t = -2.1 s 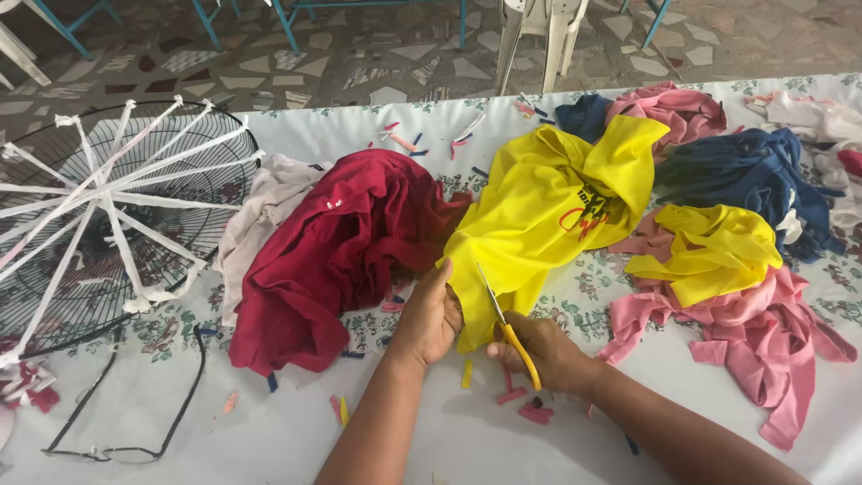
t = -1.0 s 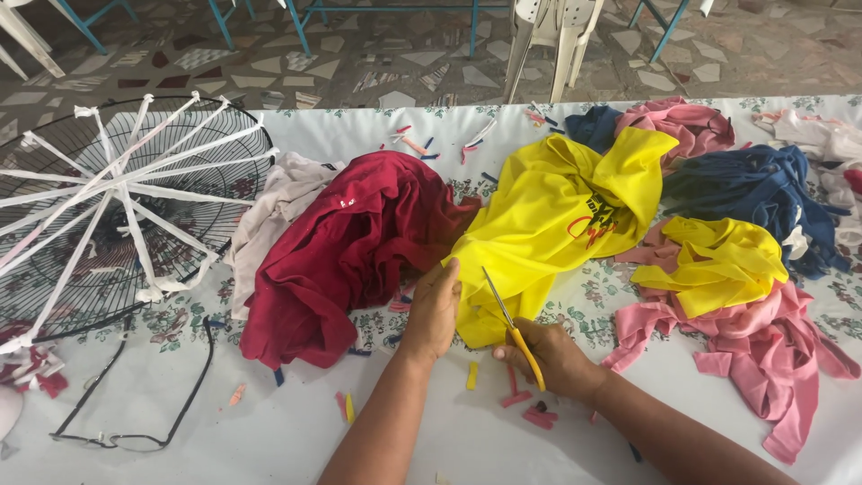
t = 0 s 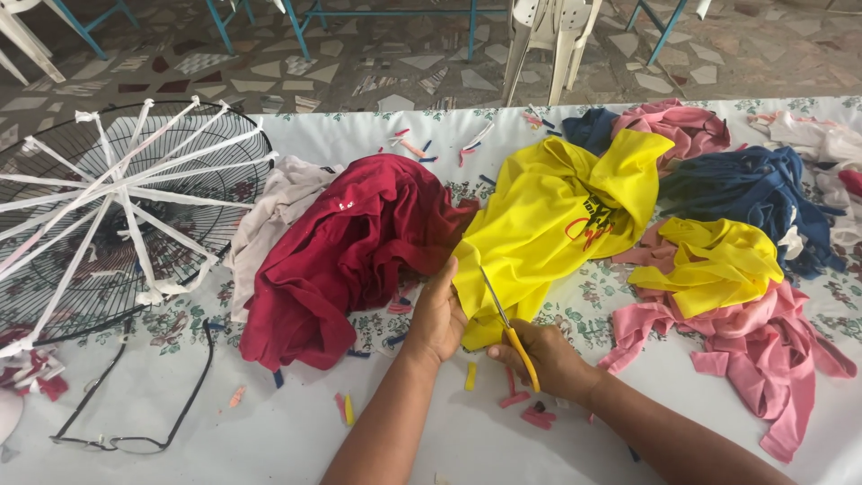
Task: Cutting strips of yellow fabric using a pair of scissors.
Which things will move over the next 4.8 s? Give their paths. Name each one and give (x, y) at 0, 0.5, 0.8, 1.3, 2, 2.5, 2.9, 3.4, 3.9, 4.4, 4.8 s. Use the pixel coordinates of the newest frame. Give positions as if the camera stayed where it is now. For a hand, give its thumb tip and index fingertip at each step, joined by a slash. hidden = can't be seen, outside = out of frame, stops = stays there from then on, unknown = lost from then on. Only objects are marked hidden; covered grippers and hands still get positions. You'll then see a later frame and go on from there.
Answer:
left hand: (452, 262)/(477, 257) (455, 260)/(478, 257) (442, 252)/(465, 254) (456, 259)/(478, 259) (457, 259)/(480, 254) (466, 264)/(492, 261) (462, 260)/(478, 271) (469, 265)/(487, 276) (459, 264)/(466, 249) (454, 261)/(462, 242) (467, 270)/(479, 253)

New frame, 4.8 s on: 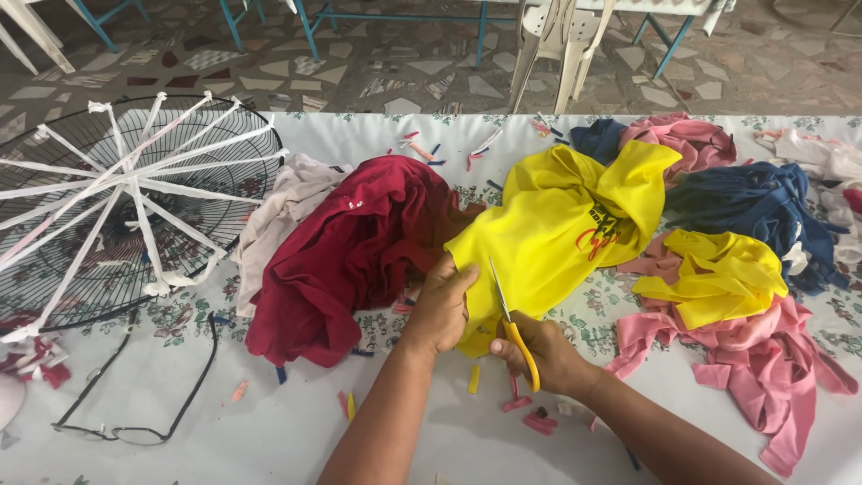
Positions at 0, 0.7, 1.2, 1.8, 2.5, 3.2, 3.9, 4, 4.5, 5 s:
left hand: (473, 271)/(485, 254) (477, 277)/(489, 258) (486, 258)/(477, 260) (456, 249)/(477, 248) (459, 254)/(478, 248) (479, 281)/(487, 252) (492, 283)/(492, 251) (497, 285)/(498, 256) (461, 253)/(484, 256) (465, 276)/(475, 260)
right hand: (494, 349)/(508, 350) (497, 344)/(510, 353) (497, 339)/(504, 349) (495, 362)/(510, 368) (498, 354)/(502, 357) (501, 345)/(501, 347) (499, 336)/(505, 349) (500, 331)/(502, 343) (497, 357)/(512, 363) (496, 362)/(504, 362)

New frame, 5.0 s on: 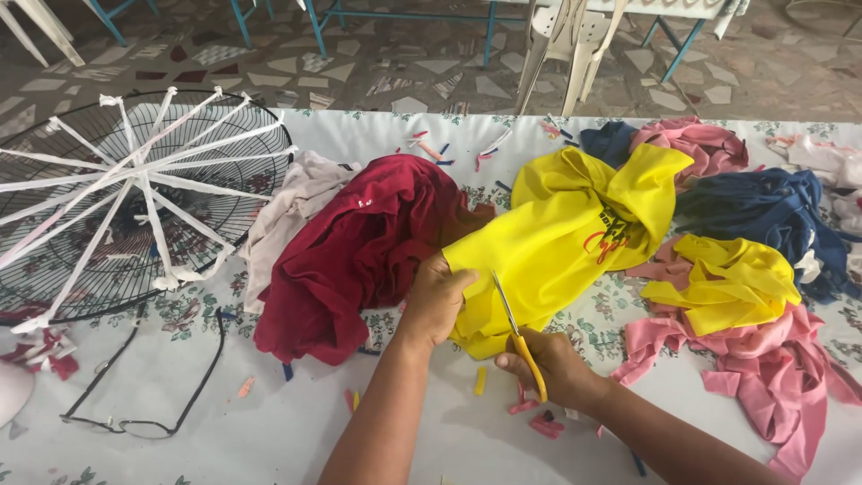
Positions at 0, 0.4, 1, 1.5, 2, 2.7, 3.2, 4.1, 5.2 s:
yellow-handled scissors: (516, 334) (516, 325) (516, 325) (517, 314) (517, 330) (513, 321) (512, 319) (511, 324) (512, 316)
left hand: (472, 276)/(482, 261) (480, 287)/(492, 274) (481, 292)/(493, 257) (493, 294)/(493, 276) (474, 268)/(477, 255) (479, 270)/(475, 251) (483, 276)/(478, 259) (478, 271)/(450, 226) (490, 276)/(473, 230)
right hand: (501, 364)/(509, 363) (501, 355)/(504, 354) (500, 355)/(507, 354) (503, 343)/(507, 347) (501, 358)/(515, 362) (502, 348)/(503, 351) (502, 347)/(505, 350) (498, 352)/(503, 357) (502, 338)/(498, 353)

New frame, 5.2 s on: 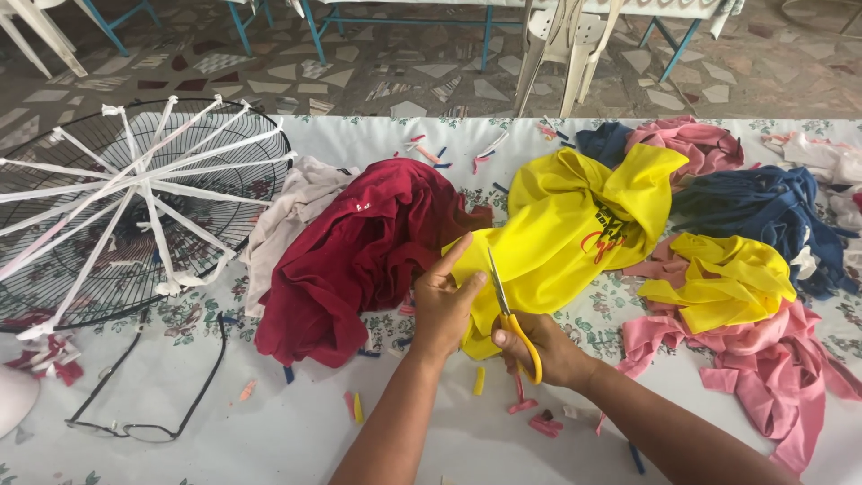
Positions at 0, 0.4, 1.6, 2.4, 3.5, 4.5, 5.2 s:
yellow-handled scissors: (508, 314) (504, 311) (506, 303) (506, 324) (502, 316) (604, 209) (686, 197)
yellow printed T-shirt: (572, 230) (571, 229) (574, 227) (570, 227) (571, 228) (566, 235) (567, 259)
left hand: (485, 275)/(467, 229) (485, 278)/(464, 229) (489, 280)/(439, 225) (467, 269)/(436, 245) (478, 274)/(438, 253) (539, 317)/(524, 296) (488, 264)/(501, 287)
right hand: (498, 336)/(495, 351) (492, 337)/(494, 344) (493, 325)/(499, 337) (488, 349)/(501, 355) (491, 336)/(493, 341) (590, 223)/(615, 196) (657, 219)/(690, 200)

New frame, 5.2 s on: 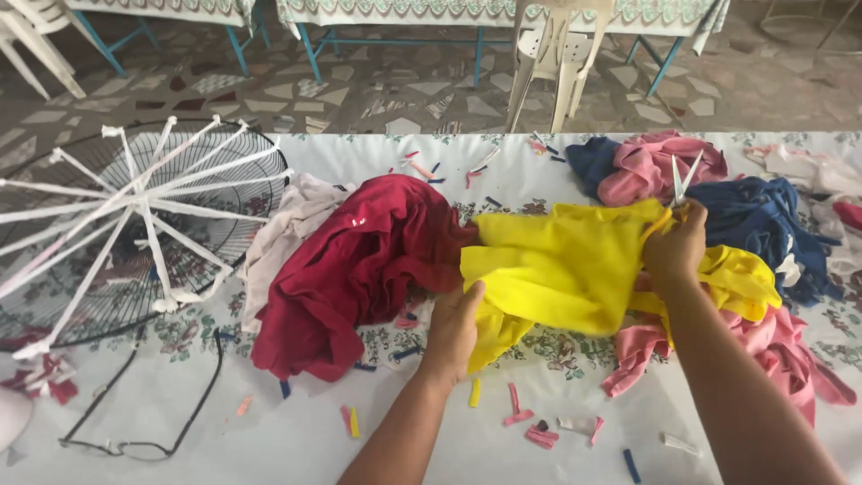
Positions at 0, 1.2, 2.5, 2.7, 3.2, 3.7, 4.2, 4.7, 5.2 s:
yellow-handled scissors: (677, 202) (541, 325) (526, 345) (525, 345) (528, 337) (521, 351) (525, 348) (528, 342) (522, 353)
left hand: (484, 274)/(497, 296) (476, 264)/(496, 286) (475, 279)/(497, 269) (472, 278)/(497, 268) (485, 287)/(509, 278) (484, 282)/(493, 285) (483, 285)/(501, 295) (488, 291)/(506, 309) (476, 278)/(495, 277)
right hand: (651, 224)/(682, 205) (521, 351)/(530, 344) (509, 370)/(518, 360) (507, 368)/(523, 364) (509, 361)/(526, 367) (504, 376)/(521, 387) (508, 368)/(517, 381) (508, 365)/(524, 374) (503, 376)/(524, 393)

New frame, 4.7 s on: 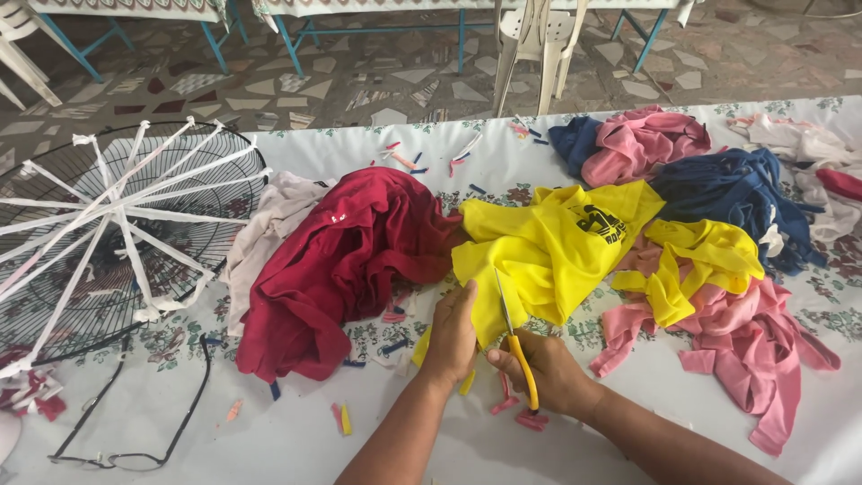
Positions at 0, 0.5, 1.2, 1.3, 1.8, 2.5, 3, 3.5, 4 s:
left hand: (469, 287)/(488, 303) (459, 274)/(478, 272) (466, 281)/(488, 293) (467, 284)/(491, 299) (459, 280)/(485, 274) (465, 289)/(488, 298) (463, 268)/(484, 267) (458, 265)/(477, 278) (465, 272)/(485, 277)
right hand: (494, 359)/(510, 367) (489, 370)/(511, 386) (492, 360)/(503, 376) (491, 357)/(504, 372) (489, 361)/(506, 372) (493, 349)/(510, 370) (492, 366)/(514, 386) (490, 366)/(509, 388) (492, 362)/(506, 383)

